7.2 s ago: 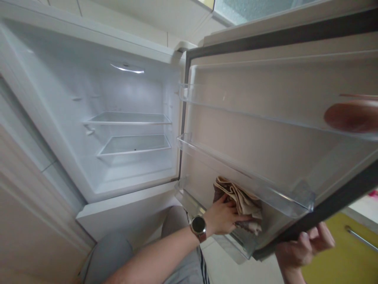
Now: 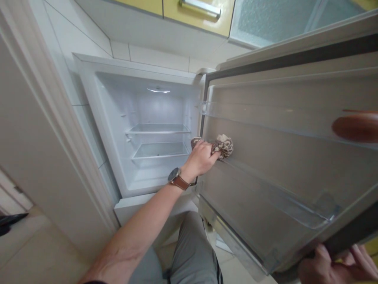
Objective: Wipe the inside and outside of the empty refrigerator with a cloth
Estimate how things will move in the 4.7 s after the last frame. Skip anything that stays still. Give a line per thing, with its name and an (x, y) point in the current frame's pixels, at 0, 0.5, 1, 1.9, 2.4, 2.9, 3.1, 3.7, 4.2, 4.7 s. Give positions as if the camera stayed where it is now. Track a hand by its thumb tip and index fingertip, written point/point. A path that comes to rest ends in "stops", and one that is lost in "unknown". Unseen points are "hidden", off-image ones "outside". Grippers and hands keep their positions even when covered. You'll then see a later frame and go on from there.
brown patterned cloth: (217, 148) (284, 181) (259, 172) (218, 150) (323, 200) (267, 172) (297, 185) (246, 164) (218, 151) (217, 150)
left hand: (220, 152)/(217, 156) (293, 196)/(282, 196) (263, 184)/(259, 175) (220, 154)/(217, 154) (335, 227)/(308, 203) (271, 171)/(255, 177) (306, 191)/(281, 193) (248, 159)/(237, 165) (219, 149)/(212, 154) (218, 152)/(215, 153)
right hand: (314, 246)/(347, 257) (315, 244)/(345, 254) (315, 245)/(345, 253) (319, 242)/(344, 247) (321, 242)/(345, 247) (318, 240)/(345, 244) stops

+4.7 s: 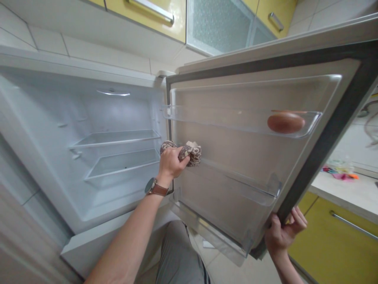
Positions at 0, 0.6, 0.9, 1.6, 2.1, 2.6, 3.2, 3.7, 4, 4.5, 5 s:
brown patterned cloth: (186, 153) (186, 153) (186, 153) (186, 153) (186, 153) (186, 153) (248, 176) (233, 172) (191, 156) (184, 153) (233, 171)
left hand: (188, 155)/(185, 156) (187, 155)/(184, 157) (188, 155)/(185, 157) (187, 155)/(185, 157) (188, 156)/(185, 158) (188, 155)/(185, 157) (259, 190)/(246, 181) (240, 185)/(229, 175) (193, 160)/(190, 158) (187, 155)/(184, 155) (243, 183)/(232, 176)

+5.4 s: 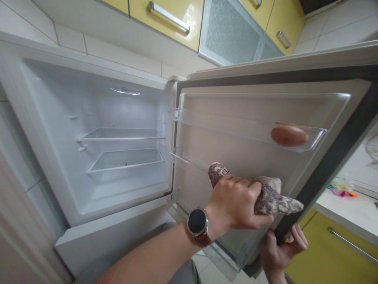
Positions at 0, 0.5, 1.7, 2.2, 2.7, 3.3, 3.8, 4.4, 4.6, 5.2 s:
brown patterned cloth: (260, 192) (222, 172) (271, 199) (241, 187) (181, 155) (162, 152) (168, 166) (204, 189) (184, 175) (250, 222)
left hand: (273, 217)/(254, 194) (227, 184)/(218, 175) (286, 225)/(264, 201) (249, 209)/(237, 183) (185, 163)/(182, 155) (150, 156)/(157, 155) (157, 166)/(162, 163) (192, 175)/(197, 175) (174, 170)/(178, 166) (228, 194)/(244, 200)
right hand: (269, 229)/(288, 230) (268, 227)/(288, 228) (270, 231)/(287, 238) (268, 229)/(289, 231) (267, 230)/(289, 232) (267, 228)/(288, 229) (268, 228)/(288, 229) stops

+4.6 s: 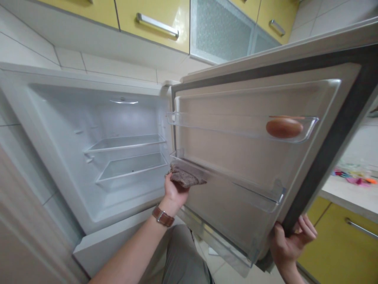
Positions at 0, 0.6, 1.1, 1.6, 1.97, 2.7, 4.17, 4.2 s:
brown patterned cloth: (186, 177) (254, 219) (174, 177) (183, 154) (213, 165) (204, 163) (188, 156) (188, 156)
left hand: (176, 173)/(180, 168) (230, 192)/(247, 197) (168, 176)/(173, 170) (185, 159)/(183, 155) (221, 172)/(215, 173) (209, 165)/(202, 169) (190, 158)/(187, 161) (190, 158)/(187, 161)

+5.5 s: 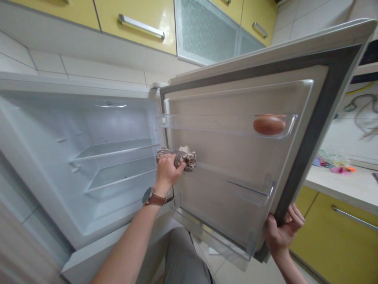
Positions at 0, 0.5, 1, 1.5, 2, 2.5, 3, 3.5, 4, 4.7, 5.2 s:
brown patterned cloth: (180, 159) (164, 142) (212, 150) (215, 150) (182, 146) (169, 142) (208, 154) (178, 146) (184, 150) (176, 147) (150, 132)
left hand: (183, 161)/(180, 164) (149, 137)/(160, 141) (231, 154)/(227, 158) (226, 156)/(226, 142) (181, 137)/(186, 145) (151, 128)/(161, 127) (185, 134)/(198, 136) (175, 135)/(177, 135) (194, 150)/(192, 149) (170, 136)/(176, 139) (149, 130)/(157, 133)
right hand: (268, 214)/(285, 210) (267, 214)/(285, 211) (266, 223)/(287, 220) (266, 219)/(285, 216) (263, 229)/(288, 228) (264, 226)/(287, 224) stops

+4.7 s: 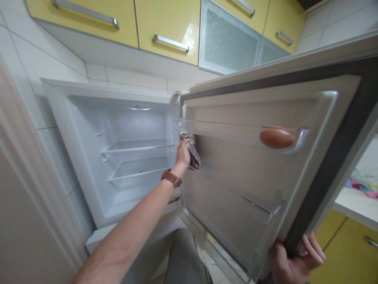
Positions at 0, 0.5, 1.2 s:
brown patterned cloth: (190, 149) (171, 133) (199, 156)
left hand: (186, 138)/(191, 142) (170, 132)/(176, 135) (206, 155)/(203, 159)

